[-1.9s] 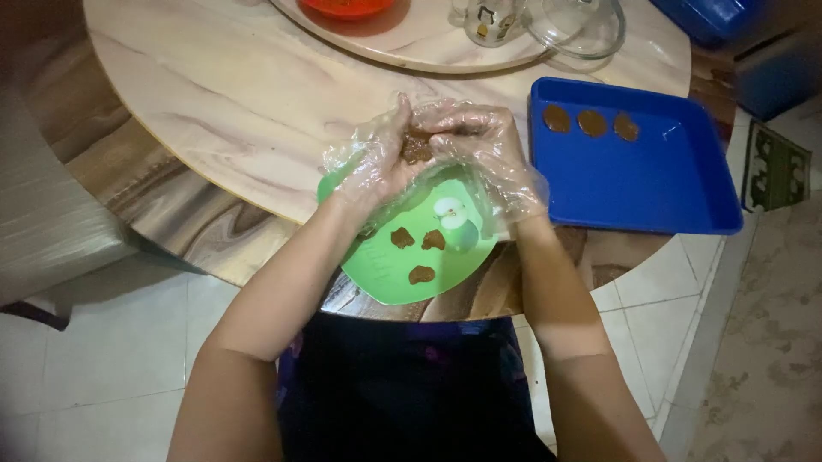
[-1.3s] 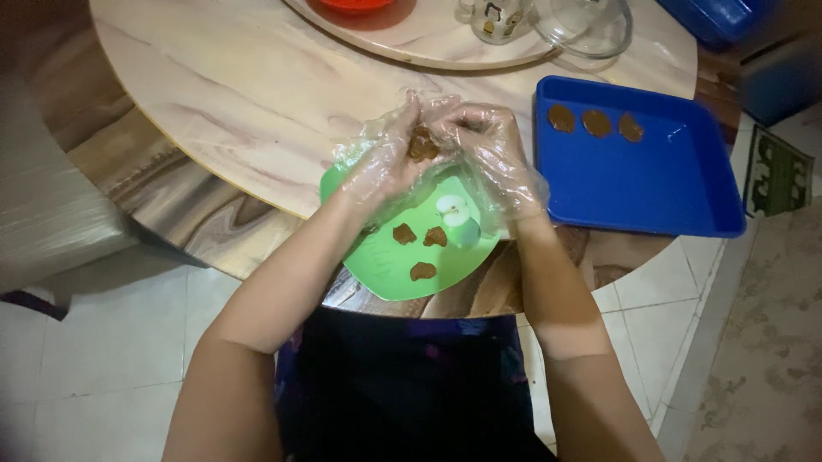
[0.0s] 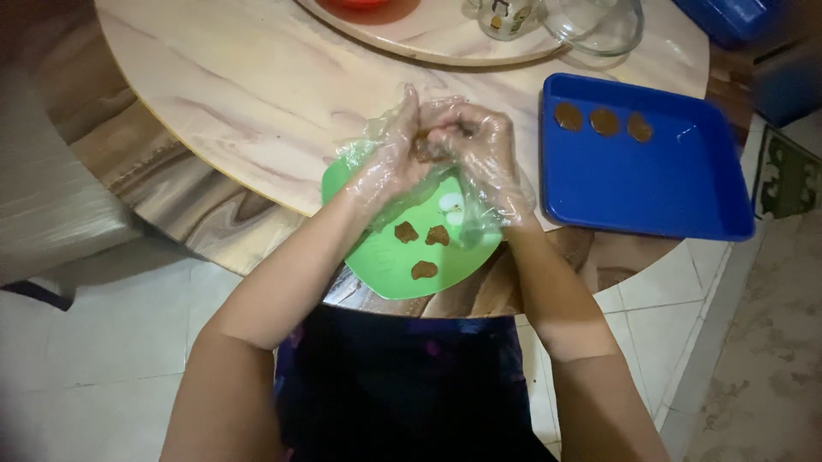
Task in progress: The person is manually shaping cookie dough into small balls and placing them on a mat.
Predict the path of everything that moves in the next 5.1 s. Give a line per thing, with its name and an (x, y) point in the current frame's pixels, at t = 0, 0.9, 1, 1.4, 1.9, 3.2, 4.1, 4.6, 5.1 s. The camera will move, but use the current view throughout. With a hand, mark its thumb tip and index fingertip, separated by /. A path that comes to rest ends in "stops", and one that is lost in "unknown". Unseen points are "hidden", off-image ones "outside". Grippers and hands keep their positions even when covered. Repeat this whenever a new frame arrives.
brown cookie dough piece: (425, 146) (411, 125) (410, 123) (403, 113) (402, 117) (423, 130) (424, 135) (442, 104) (416, 129)
left hand: (413, 87)/(471, 111) (371, 71)/(433, 58) (365, 67)/(431, 54) (347, 54)/(433, 36) (352, 66)/(437, 47) (370, 68)/(455, 59) (378, 74)/(461, 70) (383, 88)/(428, 101) (363, 68)/(455, 53)
right hand: (428, 138)/(427, 126) (382, 175)/(388, 115) (375, 179)/(387, 108) (439, 119)/(439, 118) (412, 131)/(410, 119) (423, 139)/(423, 106) (446, 107)/(424, 107) (446, 104)/(440, 95) (418, 129)/(425, 101)

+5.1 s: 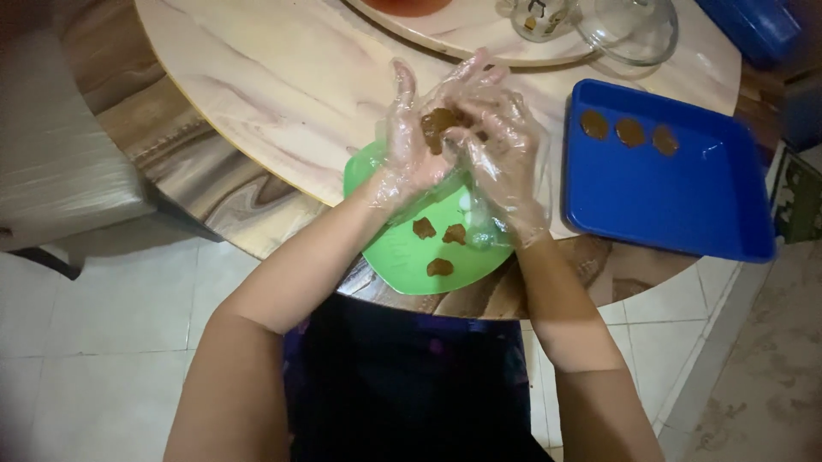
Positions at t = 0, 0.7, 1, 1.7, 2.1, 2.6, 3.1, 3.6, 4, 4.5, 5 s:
brown cookie dough piece: (443, 127) (462, 136) (456, 145) (459, 139) (486, 113) (434, 120) (429, 107) (451, 125) (469, 134) (457, 142) (448, 132)
left hand: (396, 62)/(488, 53) (420, 74)/(490, 86) (411, 80)/(476, 88) (410, 77)/(467, 86) (421, 79)/(486, 90) (394, 65)/(473, 62) (383, 54)/(465, 39) (417, 66)/(497, 78) (419, 75)/(484, 86) (419, 81)/(486, 91) (417, 70)/(489, 76)
right hand: (445, 127)/(455, 99) (453, 145)/(453, 121) (442, 153)/(447, 136) (453, 137)/(468, 135) (475, 112)/(488, 112) (439, 146)/(443, 124) (449, 140)/(437, 99) (445, 138)/(454, 89) (442, 148)/(452, 124) (448, 135)/(459, 122) (453, 144)/(460, 106)

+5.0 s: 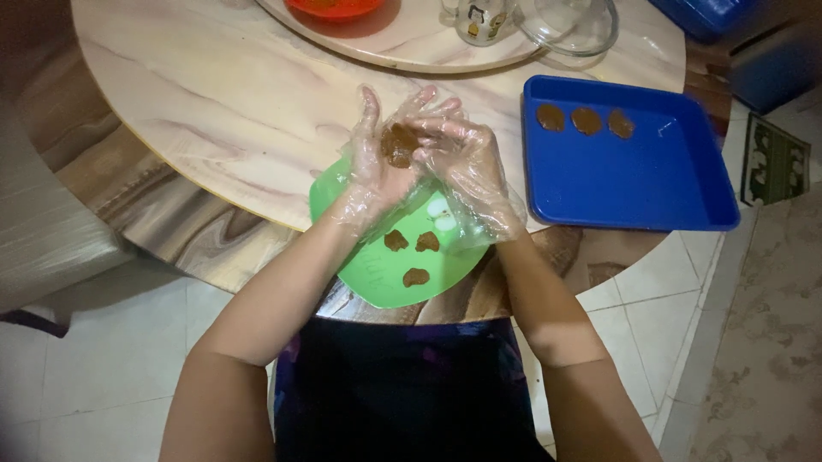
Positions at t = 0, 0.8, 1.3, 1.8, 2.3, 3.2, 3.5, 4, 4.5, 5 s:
brown cookie dough piece: (399, 145) (409, 143) (400, 139) (391, 136) (374, 134) (389, 134) (393, 136) (386, 141) (405, 144) (403, 153)
left hand: (362, 89)/(433, 86) (402, 95)/(424, 104) (380, 95)/(427, 80) (337, 89)/(423, 65) (315, 97)/(399, 66) (335, 87)/(426, 67) (337, 89)/(431, 73) (342, 82)/(439, 65) (374, 95)/(453, 93) (372, 97)/(447, 94)
right hand: (405, 156)/(405, 120) (421, 133)/(420, 113) (414, 141)/(415, 119) (422, 137)/(427, 111) (379, 148)/(389, 136) (407, 152)/(409, 118) (393, 155)/(403, 120) (386, 159)/(383, 111) (411, 139)/(394, 122) (402, 141)/(396, 131)

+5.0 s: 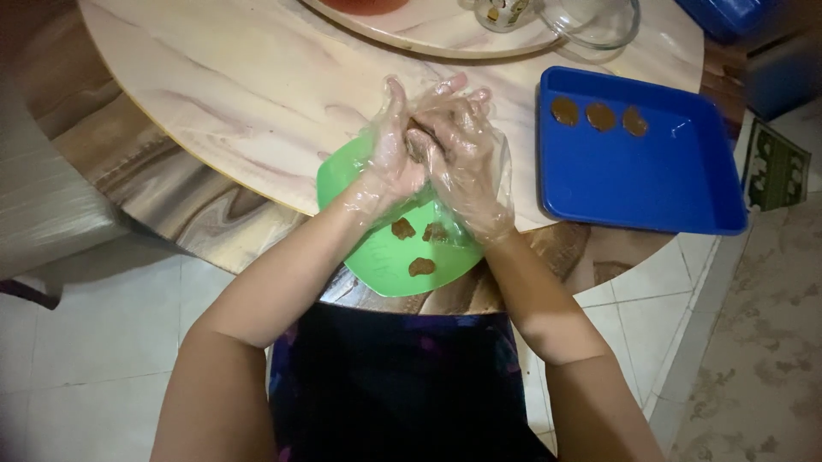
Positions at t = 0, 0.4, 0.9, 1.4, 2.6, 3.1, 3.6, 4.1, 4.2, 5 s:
brown cookie dough piece: (417, 139) (418, 142) (431, 139) (434, 121) (397, 123) (409, 118) (414, 108) (432, 120) (443, 118) (565, 136)
left hand: (389, 78)/(466, 80) (399, 81)/(463, 74) (384, 77)/(462, 90) (387, 79)/(458, 86) (360, 70)/(437, 62) (372, 65)/(446, 54) (372, 63)/(442, 46) (396, 68)/(458, 77) (412, 71)/(464, 87) (396, 71)/(454, 76)
right hand: (418, 126)/(413, 115) (416, 117)/(414, 108) (412, 151)/(417, 126) (436, 119)/(424, 108) (439, 122)/(436, 100) (434, 123)/(419, 103) (498, 128)/(459, 77) (411, 144)/(413, 108) (412, 136)/(419, 103) (531, 137)/(530, 122)

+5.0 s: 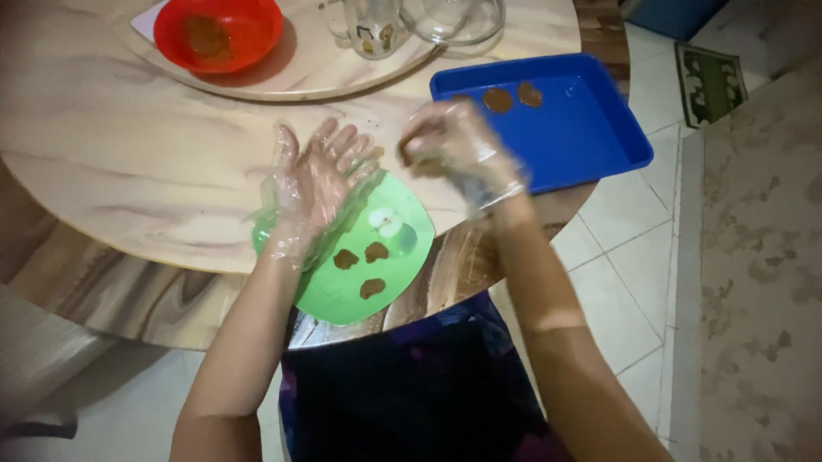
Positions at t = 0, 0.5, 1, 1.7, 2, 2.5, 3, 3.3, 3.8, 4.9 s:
brown cookie dough piece: (406, 150) (562, 87) (557, 93) hidden hidden hidden (551, 89) stops
brown cookie dough piece: hidden hidden (332, 200) (332, 200) (332, 200) (332, 200) (327, 204) (330, 172) (349, 160) (339, 167)
left hand: (280, 131)/(332, 119) (270, 121)/(323, 114) (257, 117)/(308, 112) (235, 119)/(288, 106) (234, 119)/(286, 106) (189, 129)/(248, 97) (192, 122)/(250, 87) (206, 118)/(262, 94) (210, 119)/(259, 98) (264, 126)/(298, 105)
right hand: (409, 149)/(402, 139) (574, 72)/(574, 72) (563, 83)/(564, 72) (543, 93)/(542, 75) (532, 95)/(530, 91) (493, 77)/(486, 60) (307, 193)/(304, 202) (313, 183)/(301, 172) (335, 152)/(327, 145) (327, 158)/(318, 155)

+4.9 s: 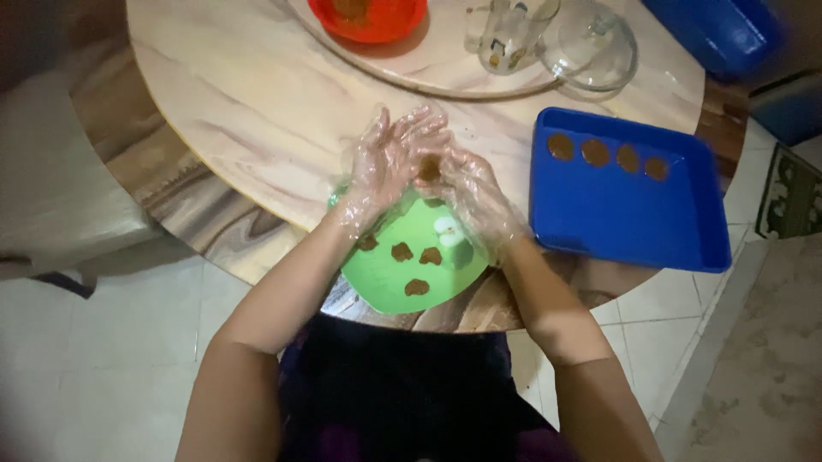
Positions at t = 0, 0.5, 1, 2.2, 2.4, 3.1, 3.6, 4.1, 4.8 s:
brown cookie dough piece: (429, 167) (441, 171) (424, 180) (420, 186) (422, 181) (441, 182) hidden hidden (424, 188)
left hand: (382, 108)/(425, 104) (405, 130)/(454, 141) (388, 124)/(455, 149) (403, 125)/(451, 147) (408, 130)/(458, 143) (418, 130)/(470, 149) (410, 141)/(454, 157) (403, 122)/(452, 143) (392, 124)/(452, 142)
right hand: (432, 163)/(424, 156) (442, 159)/(430, 152) (411, 189)/(406, 161) (418, 186)/(417, 168) (415, 187)/(414, 160) (424, 184)/(424, 173) (418, 178)/(416, 176) (423, 173)/(419, 164) (413, 195)/(411, 165)

